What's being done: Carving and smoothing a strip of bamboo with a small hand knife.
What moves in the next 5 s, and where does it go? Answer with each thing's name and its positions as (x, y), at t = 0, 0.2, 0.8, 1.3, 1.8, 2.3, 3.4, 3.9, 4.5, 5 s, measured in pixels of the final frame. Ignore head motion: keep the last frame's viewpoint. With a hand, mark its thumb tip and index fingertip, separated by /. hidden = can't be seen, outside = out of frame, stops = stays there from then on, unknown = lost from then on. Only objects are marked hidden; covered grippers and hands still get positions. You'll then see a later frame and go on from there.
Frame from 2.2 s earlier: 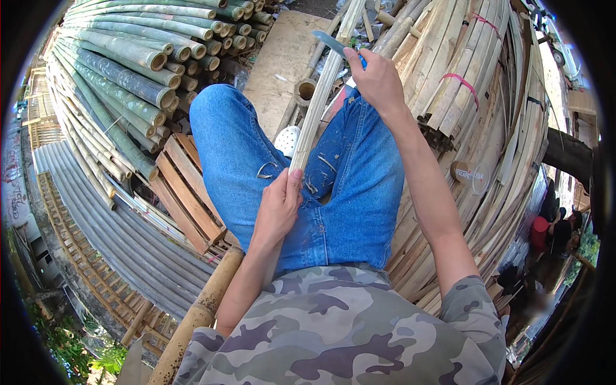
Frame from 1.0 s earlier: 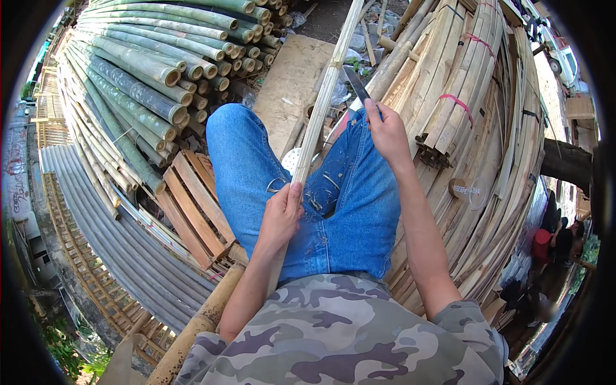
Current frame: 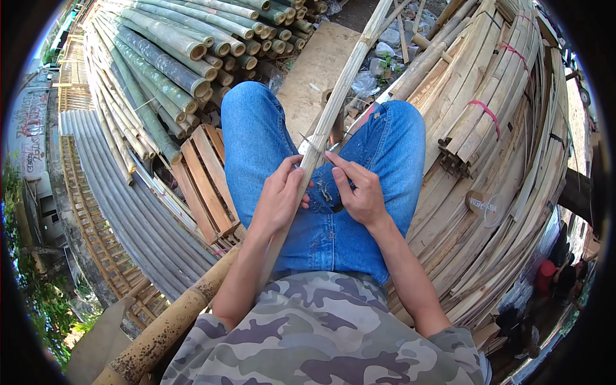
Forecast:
long pale bamboo strip: (336, 100) (340, 94) (335, 109) (335, 112) (334, 114) (335, 118) (333, 118) (331, 122) (331, 124) (328, 127)
small knife with blue handle: (325, 154) (327, 156) (325, 182) (324, 184) (309, 207) (349, 154) (318, 206) (354, 123) (340, 138) (333, 164)
left hand: (300, 167)/(309, 163) (295, 218)/(294, 206) (299, 222)/(292, 210) (296, 232)/(289, 223) (298, 229)/(290, 222) (299, 229)/(291, 221) stops
right hand: (334, 170)/(329, 153) (333, 172)/(329, 152) (331, 178)/(343, 183) (332, 200)/(327, 174) (332, 211)/(315, 197) (356, 163)/(353, 154) (331, 196)/(338, 206) (359, 123)/(365, 138) (345, 139)/(358, 157) (332, 167)/(346, 184)

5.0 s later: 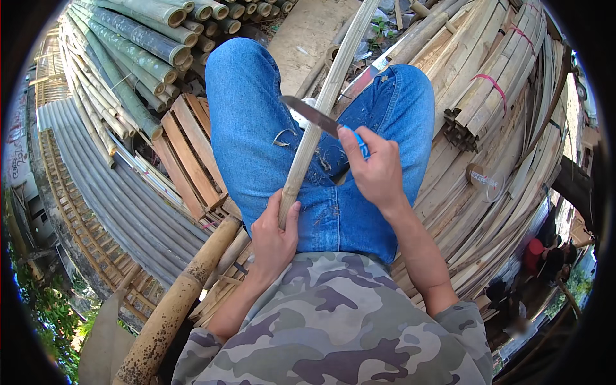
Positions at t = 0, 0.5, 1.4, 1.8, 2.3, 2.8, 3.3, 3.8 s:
small knife with blue handle: (338, 130) (341, 85) (349, 105) (346, 89) (326, 139) (355, 75) (340, 94) (311, 160)
right hand: (339, 133)/(351, 152) (345, 86)/(357, 109) (349, 110)/(359, 133) (349, 92)/(361, 113) (329, 145)/(344, 161) (357, 76)/(365, 97) (343, 99)/(354, 120) (320, 155)/(336, 172)

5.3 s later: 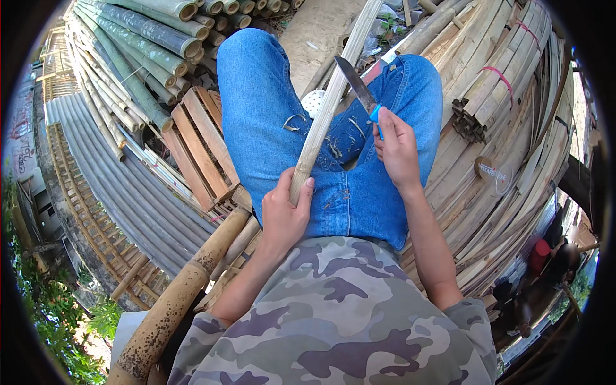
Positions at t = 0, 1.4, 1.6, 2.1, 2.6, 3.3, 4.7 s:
long pale bamboo strip: (342, 73) outside outside outside outside (381, 19) (348, 65)
small knife with blue handle: (371, 106) (430, 147) (429, 159) (420, 175) (408, 173) (429, 108) (337, 126)
left hand: (311, 179)/(302, 169) (373, 19)/(375, 27) (356, 18)/outside (354, 12)/outside (371, 70)/(380, 57) (349, 99)/(363, 98) (316, 136)/(320, 155)
right hand: (376, 113)/(372, 137) (409, 155)/(412, 169) (411, 168)/(414, 183) (402, 183)/(407, 201) (389, 182)/(394, 198) (440, 125)/(420, 126) (339, 138)/(358, 140)

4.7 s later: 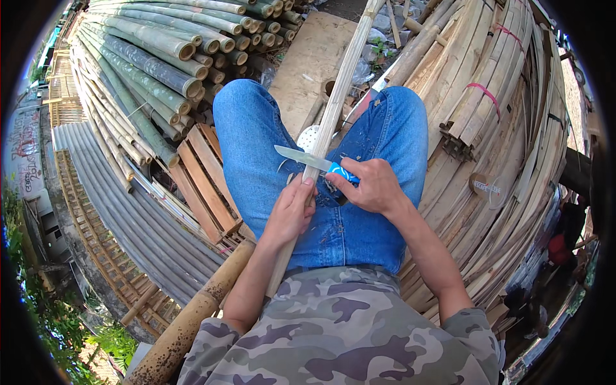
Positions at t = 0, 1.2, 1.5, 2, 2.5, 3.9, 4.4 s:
long pale bamboo strip: (333, 108) (339, 104) (337, 100) (334, 104) (335, 99) (330, 94) (330, 112)
small knife with blue handle: (327, 167) (331, 182) (332, 166) (353, 135) hidden (340, 147) (319, 172)
left hand: (309, 177)/(314, 194) (312, 181)/(317, 199) (309, 179)/(317, 197) (308, 178)/(316, 196) (308, 182)/(315, 197) (313, 161)/(311, 168) (292, 160)/(312, 173)
right hand: (329, 178)/(348, 177) (329, 192)/(347, 195) (332, 178)/(350, 181) (350, 147)/(364, 154) (393, 54)/(395, 76) (340, 157)/(346, 160) (322, 183)/(339, 181)

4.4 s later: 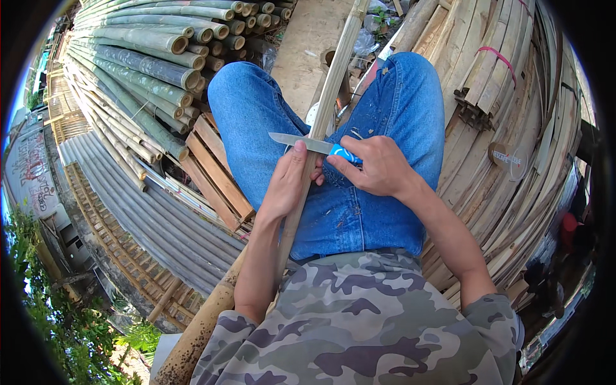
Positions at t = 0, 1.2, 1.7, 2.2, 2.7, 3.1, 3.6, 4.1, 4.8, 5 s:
long pale bamboo strip: (333, 83) (337, 90) (340, 92) (342, 90) (342, 89) (342, 87) (344, 81) stops
small knife with blue handle: (328, 148) (330, 150) (335, 153) (336, 157) (337, 156) (337, 151) (338, 147) (339, 148) (362, 77) (340, 149)
left hand: (297, 139)/(321, 150) (304, 140)/(324, 161) (297, 144)/(327, 154) (298, 144)/(327, 143) (307, 150)/(325, 165) (309, 143)/(324, 165) (308, 142)/(325, 157) (309, 142)/(325, 160) (305, 139)/(332, 145) (300, 145)/(328, 142)
right hand: (333, 161)/(352, 156) (330, 162)/(345, 168) (327, 156)/(356, 176) (327, 162)/(354, 177) (329, 159)/(352, 174) (328, 154)/(355, 171) (328, 151)/(358, 167) (330, 151)/(355, 169) (361, 82)/(377, 114) (329, 152)/(353, 173)

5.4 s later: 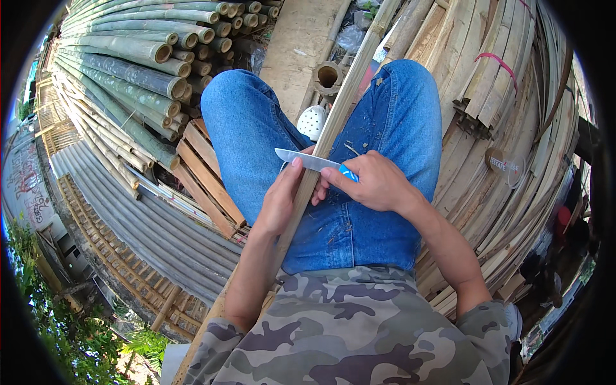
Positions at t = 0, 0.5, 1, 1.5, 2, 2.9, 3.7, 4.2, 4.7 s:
long pale bamboo strip: (347, 92) (326, 90) (325, 91) (328, 93) (319, 87) (332, 93) (331, 89) (335, 94) (335, 96)
small knife with blue handle: (336, 168) (328, 162) (333, 161) (337, 158) (332, 138) (341, 165) (343, 139) (338, 170) (337, 171)
left hand: (294, 154)/(322, 151) (288, 156)/(317, 147) (291, 162)/(319, 169) (296, 151)/(323, 171) (293, 137)/(325, 163) (292, 158)/(322, 159) (308, 150)/(329, 157) (293, 170)/(321, 168) (295, 164)/(323, 177)
right hand: (325, 175)/(335, 188) (319, 170)/(338, 181) (323, 167)/(348, 181) (326, 164)/(358, 178) (326, 140)/(359, 154) (331, 174)/(362, 183) (340, 133)/(374, 146) (328, 176)/(356, 187) (326, 178)/(359, 189)

